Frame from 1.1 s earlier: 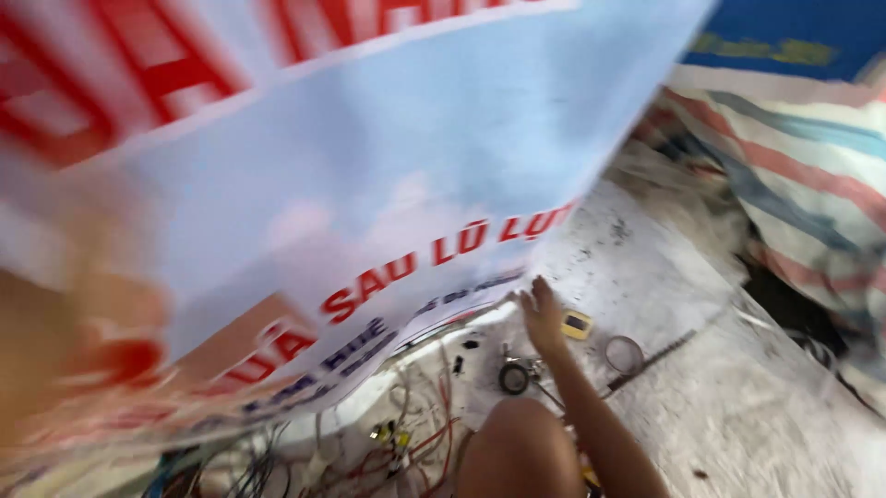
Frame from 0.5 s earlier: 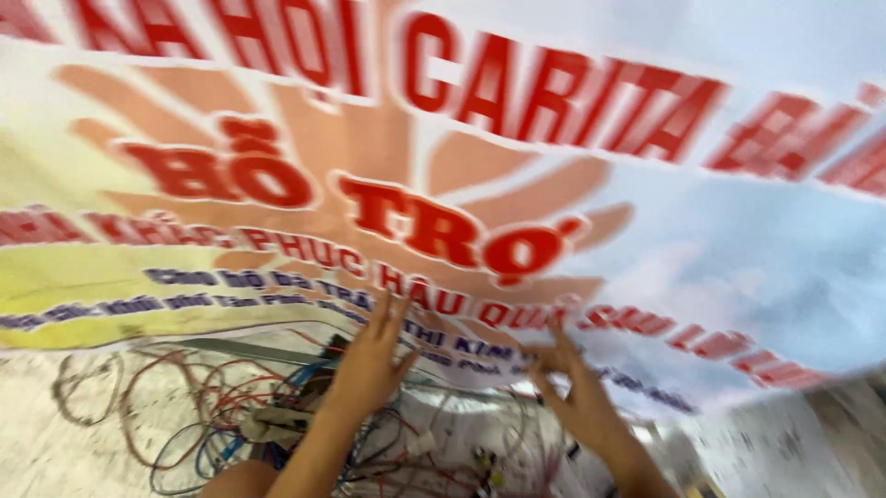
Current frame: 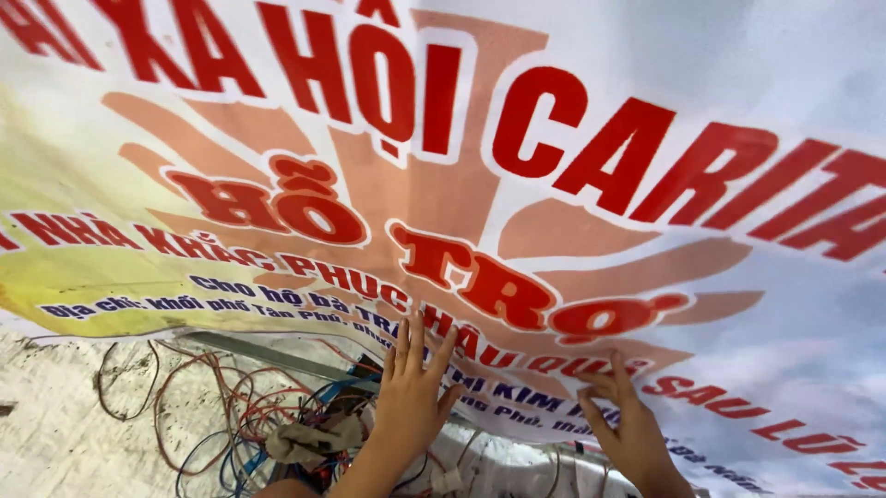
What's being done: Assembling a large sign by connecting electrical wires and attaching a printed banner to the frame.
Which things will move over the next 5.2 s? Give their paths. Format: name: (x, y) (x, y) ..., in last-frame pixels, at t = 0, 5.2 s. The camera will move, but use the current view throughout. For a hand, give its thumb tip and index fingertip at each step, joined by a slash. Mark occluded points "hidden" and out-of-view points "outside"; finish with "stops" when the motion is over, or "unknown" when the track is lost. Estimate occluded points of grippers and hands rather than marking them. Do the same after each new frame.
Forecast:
printed banner: (429, 242) (433, 186)
right hand: (580, 408)/(615, 352) outside

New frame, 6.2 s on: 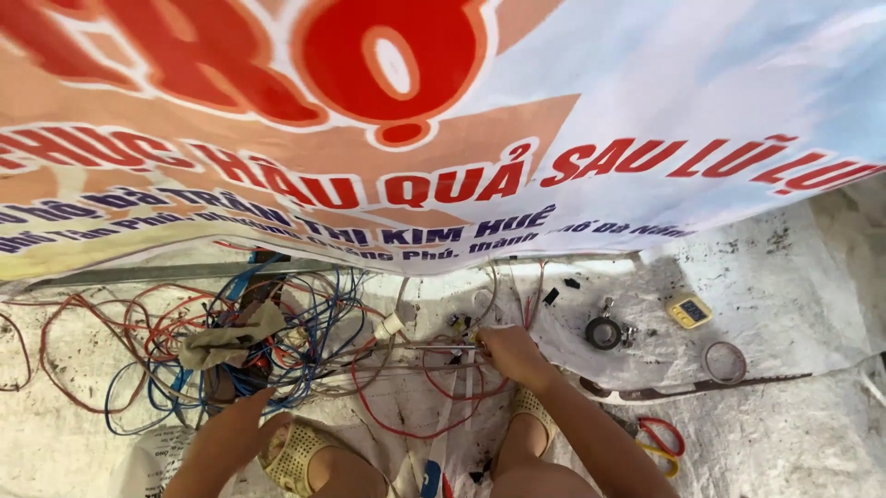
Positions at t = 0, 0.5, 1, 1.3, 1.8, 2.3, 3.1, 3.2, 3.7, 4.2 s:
screwdriver with blue and orange handle: (471, 346) (506, 369) (541, 475) (538, 461) (605, 497) (629, 431) (448, 457) (450, 466) (442, 467) (441, 461)
handful of small metal screws: hidden (430, 368) (462, 466) (447, 496) outside outside outside outside outside outside
left hand: (285, 417)/(269, 393) (366, 359)/(402, 358) (440, 497)/(460, 439) outside/(457, 459) outside outside outside/(19, 467) outside/(5, 487) outside outside
right hand: (487, 352)/(485, 342) (496, 368)/(489, 358) (500, 453)/(516, 454) (495, 449)/(496, 435) (507, 471)/(516, 472) (526, 472)/(519, 450) outside/(443, 429) outside/(441, 441) outside/(441, 458) outside/(441, 458)

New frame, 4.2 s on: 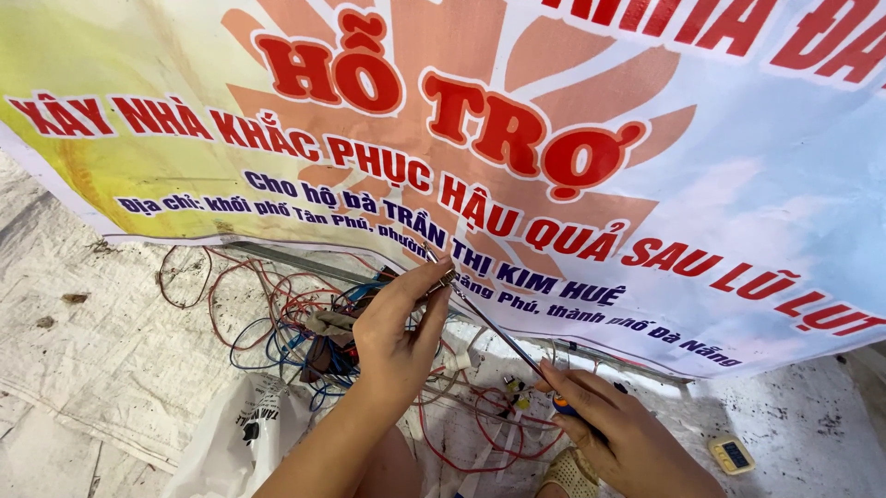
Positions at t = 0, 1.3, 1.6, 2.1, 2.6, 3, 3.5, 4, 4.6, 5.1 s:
screwdriver with blue and orange handle: (537, 373) (545, 370) (548, 370) (549, 371) (550, 365) (552, 362) (548, 380) (547, 381) (584, 355) (806, 339)
handful of small metal screws: (443, 281) (450, 282) (453, 283) (451, 283) hidden hidden hidden hidden (393, 276) hidden
left hand: (448, 294)/(443, 265) (453, 294)/(451, 266) (453, 295)/(451, 267) (452, 293)/(450, 266) (452, 294)/(449, 265) (453, 294)/(451, 265) (459, 294)/(458, 267) (461, 296)/(466, 270) (413, 282)/(405, 262) unknown
right hand: (557, 427)/(539, 370) (567, 425)/(549, 365) (569, 424)/(552, 367) (569, 421)/(552, 363) (574, 413)/(559, 363) (581, 410)/(561, 360) (566, 426)/(546, 366) (567, 431)/(542, 369) (606, 398)/(601, 364) (794, 351)/(800, 340)

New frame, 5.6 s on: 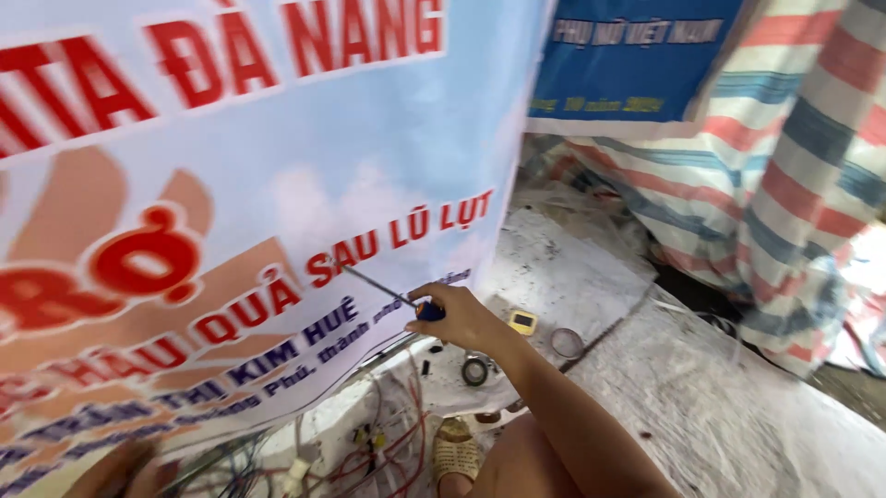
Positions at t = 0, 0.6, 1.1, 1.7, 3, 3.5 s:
screwdriver with blue and orange handle: (404, 300) (287, 377) (302, 428) (298, 456) (304, 477) outside
handful of small metal screws: hidden (192, 395) (97, 467) outside hidden hidden
left hand: (187, 461)/(181, 440) (211, 402)/(193, 393) (121, 468)/(89, 453) outside outside outside
right hand: (411, 328)/(413, 299) (319, 421)/(324, 381) (338, 445)/(322, 418) (335, 476)/(332, 444) (337, 489)/(332, 496) (330, 485)/outside

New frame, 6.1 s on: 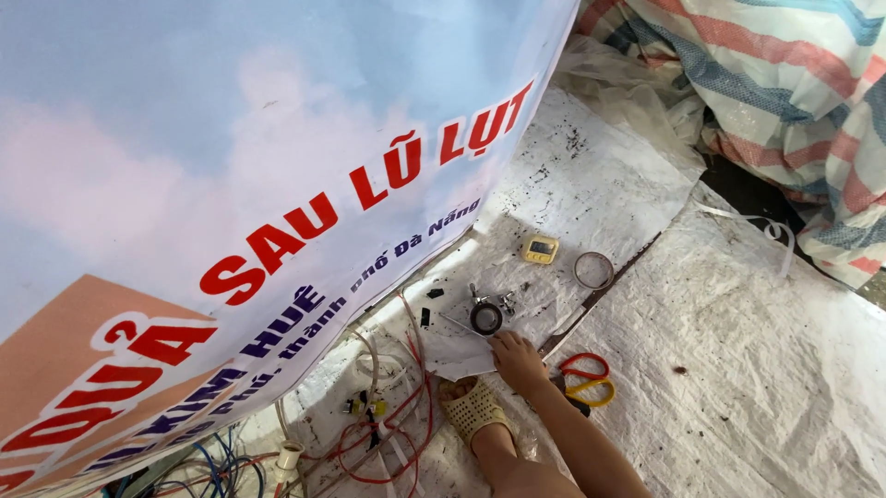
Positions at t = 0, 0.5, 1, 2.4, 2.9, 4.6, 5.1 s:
right hand: (494, 353)/(490, 338) (432, 347)/(425, 325) (435, 347)/(431, 328) (306, 431)/(333, 411) (407, 333)/(422, 343) unknown

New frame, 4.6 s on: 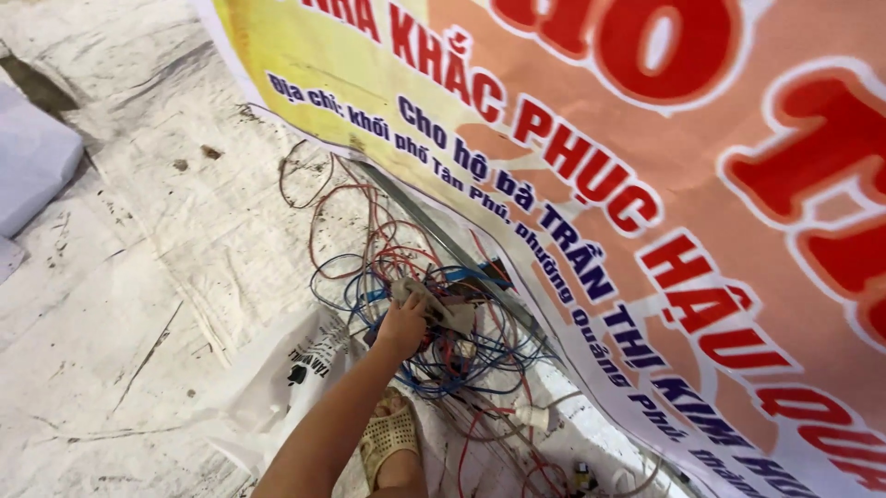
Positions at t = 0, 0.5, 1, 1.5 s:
torn gray-brown sandpaper sheet: (429, 304) (392, 273) (499, 277) (609, 395)
left hand: (412, 332)/(414, 329) (376, 274)/(372, 274) (486, 316)/(491, 297) outside

